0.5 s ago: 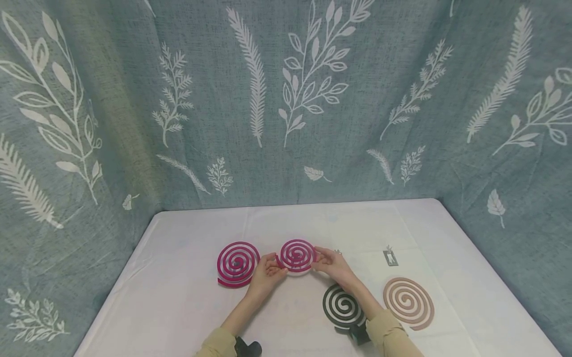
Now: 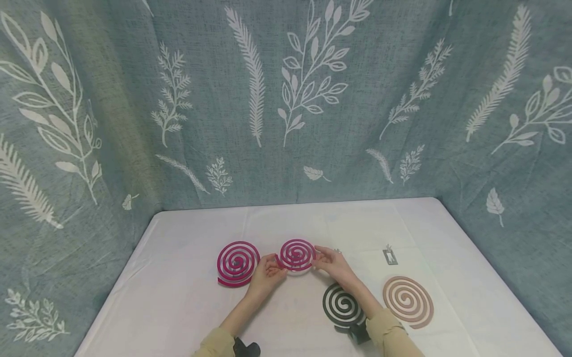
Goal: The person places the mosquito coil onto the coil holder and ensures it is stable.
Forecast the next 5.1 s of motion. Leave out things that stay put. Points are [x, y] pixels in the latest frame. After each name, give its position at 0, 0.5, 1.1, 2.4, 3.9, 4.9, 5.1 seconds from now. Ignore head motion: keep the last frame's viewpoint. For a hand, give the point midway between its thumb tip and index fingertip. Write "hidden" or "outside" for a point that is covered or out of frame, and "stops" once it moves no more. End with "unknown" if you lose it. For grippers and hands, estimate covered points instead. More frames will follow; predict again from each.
dark green mosquito coil: [344, 304] [344, 304] [344, 304] [346, 305] [345, 301] [344, 292] [344, 286]
left hand: [271, 260] [270, 263] [278, 276] [317, 299] [317, 293] [314, 280] [314, 272]
right hand: [301, 252] [303, 250] [314, 256] [348, 294] [344, 294] [346, 288] [346, 283]

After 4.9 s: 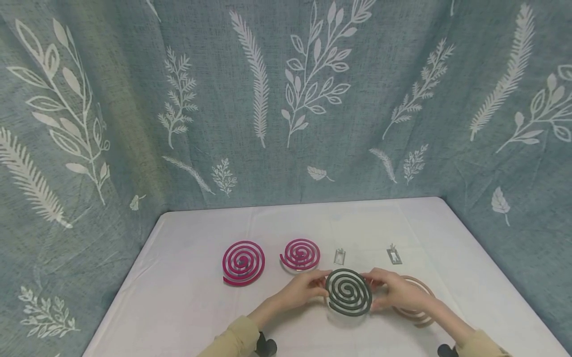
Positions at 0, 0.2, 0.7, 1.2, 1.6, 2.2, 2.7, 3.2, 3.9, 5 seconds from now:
dark green mosquito coil: [349, 292] [348, 285] [347, 267] [348, 253] [348, 246] [350, 240] [351, 243] [351, 245] [347, 249] [342, 248]
left hand: [319, 279] [318, 271] [314, 254] [313, 248] [318, 246] [319, 242] [322, 246] [322, 248] [320, 252] [317, 255]
right hand: [350, 288] [350, 282] [352, 265] [355, 253] [355, 248] [355, 241] [355, 246] [354, 249] [350, 251] [346, 249]

